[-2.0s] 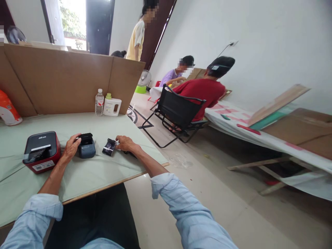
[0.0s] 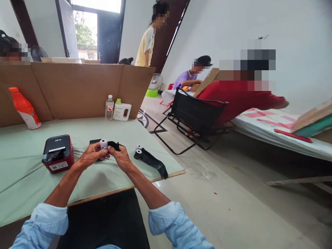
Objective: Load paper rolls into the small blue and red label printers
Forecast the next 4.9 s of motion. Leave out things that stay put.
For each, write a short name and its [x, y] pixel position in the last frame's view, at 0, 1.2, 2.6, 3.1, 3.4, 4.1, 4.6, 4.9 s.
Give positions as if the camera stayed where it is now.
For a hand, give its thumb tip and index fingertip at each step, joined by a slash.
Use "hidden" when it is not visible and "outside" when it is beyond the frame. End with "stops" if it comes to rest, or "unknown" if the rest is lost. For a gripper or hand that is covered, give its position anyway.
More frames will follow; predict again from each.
small blue label printer: [95, 145] [95, 145] [98, 152] stops
small white roll with black strip: [104, 145] [106, 146] [104, 151] [98, 147] [96, 147] [97, 148] hidden hidden
left hand: [111, 151]/[110, 149] [107, 145]/[108, 150] [93, 147]/[94, 140] [94, 141]/[95, 137] [94, 140]/[95, 137] [94, 141]/[95, 138] [94, 144]/[96, 140] [94, 147]/[96, 142]
right hand: [107, 147]/[106, 149] [116, 146]/[113, 135] [109, 153]/[107, 154] [103, 149]/[98, 147] [102, 147]/[97, 147] [100, 152]/[98, 151] [100, 154]/[98, 154] [102, 156]/[99, 155]

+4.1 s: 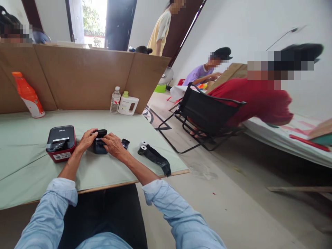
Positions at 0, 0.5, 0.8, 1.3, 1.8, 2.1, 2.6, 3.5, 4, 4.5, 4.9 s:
small blue label printer: [100, 144] [100, 145] [100, 145] [101, 143] [101, 144] [101, 143] [100, 143] [101, 142] [103, 142] [109, 134] [114, 134]
left hand: [97, 132]/[99, 130] [97, 136]/[99, 132] [97, 138]/[99, 134] [97, 139]/[99, 135] [97, 140]/[99, 135] [96, 141]/[98, 135] [97, 154]/[96, 135] [100, 152]/[97, 134] [101, 153]/[99, 135] [108, 144]/[105, 128] [113, 143]/[110, 128]
right hand: [103, 145]/[101, 143] [103, 146]/[101, 146] [105, 148]/[102, 148] [101, 150]/[104, 134] [100, 152]/[103, 136] [99, 152]/[103, 135] [100, 153]/[104, 134] [116, 146]/[115, 138] [104, 152]/[106, 136] [110, 144]/[111, 130] [116, 144]/[118, 130]

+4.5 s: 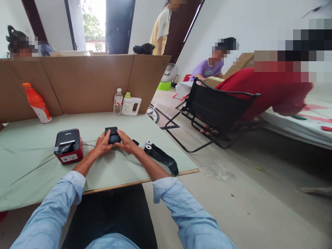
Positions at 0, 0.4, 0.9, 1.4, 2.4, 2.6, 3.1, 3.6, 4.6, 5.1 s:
red and black label printer: [68, 146] [68, 146] [68, 146] [69, 148] [94, 149] [94, 148] [94, 147] [93, 148] [94, 147] [93, 150]
black ribbon roll with white core: hidden hidden hidden hidden hidden hidden hidden [93, 146] [92, 139] [91, 131]
left hand: [113, 146]/[110, 130] [118, 144]/[114, 129] [116, 148]/[115, 134] [66, 158]/[58, 145] [86, 159]/[85, 150] [86, 159]/[85, 149] [88, 158]/[86, 151] [84, 153]/[84, 143] [84, 140]/[86, 134] [88, 138]/[87, 133]
right hand: [115, 145]/[115, 131] [121, 145]/[122, 131] [127, 150]/[126, 144] [78, 159]/[80, 140] [96, 161]/[103, 141] [96, 160]/[104, 140] [96, 158]/[98, 141] [96, 157]/[101, 129] [93, 137]/[92, 140] [90, 127]/[93, 131]

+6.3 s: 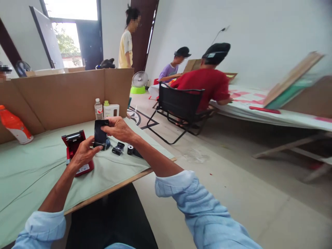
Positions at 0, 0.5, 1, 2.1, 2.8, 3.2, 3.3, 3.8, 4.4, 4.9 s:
roll with long black strip: [134, 151] [134, 151] [134, 151] [136, 149] [131, 150] [102, 146] [93, 148] [84, 158] [83, 158] [84, 161]
black ribbon roll with white core: [101, 133] [136, 126] [144, 144] [140, 154] stops
left hand: [102, 147]/[101, 140] [128, 129]/[128, 130] [140, 141]/[138, 139] [128, 146]/[131, 138] [127, 142]/[131, 142] [88, 141]/[94, 140] [80, 146]/[85, 145] [74, 159]/[80, 155] [73, 159]/[79, 158] [74, 160]/[80, 159]
right hand: [102, 128]/[103, 129] [151, 124]/[147, 122] [155, 146]/[152, 145] [153, 156]/[149, 157] [130, 153]/[130, 142] [97, 142]/[94, 143] [90, 146]/[87, 148] [86, 153]/[80, 155] [85, 154]/[81, 155] [86, 157]/[81, 158]

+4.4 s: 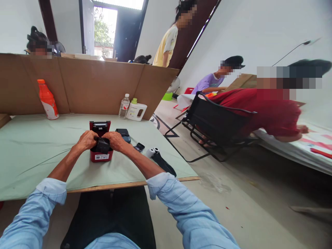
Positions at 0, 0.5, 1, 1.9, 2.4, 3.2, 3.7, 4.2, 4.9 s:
red and black label printer: [101, 147] [101, 147] [101, 146] [101, 146] [102, 145] [67, 141] [67, 141] [71, 140] [71, 140]
roll with long black strip: [102, 145] [103, 147] [101, 151] hidden hidden hidden hidden hidden hidden
left hand: [94, 143]/[99, 143] [96, 143]/[100, 144] [92, 130]/[92, 120] [93, 156]/[94, 141] [97, 157]/[95, 140] [66, 152]/[58, 136] [66, 151]/[57, 136] [61, 149]/[61, 131] [104, 148]/[109, 138]
right hand: [106, 141]/[101, 141] [106, 144]/[100, 144] [106, 151]/[98, 147] [106, 155]/[107, 139] [103, 157]/[107, 139] [67, 153]/[76, 133] [68, 153]/[77, 134] [94, 150]/[94, 139] [135, 146]/[135, 145]

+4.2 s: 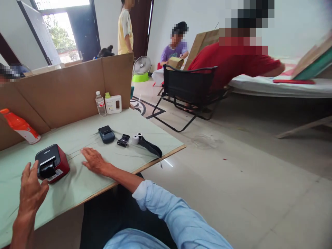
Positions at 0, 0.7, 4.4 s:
small blue label printer: [107, 135] [107, 135] [90, 146]
left hand: [46, 176]/[39, 159] [90, 156]/[92, 146] [94, 150]/[91, 149]
right hand: [82, 163]/[78, 152] [121, 143]/[121, 142] [90, 155]/[95, 145]

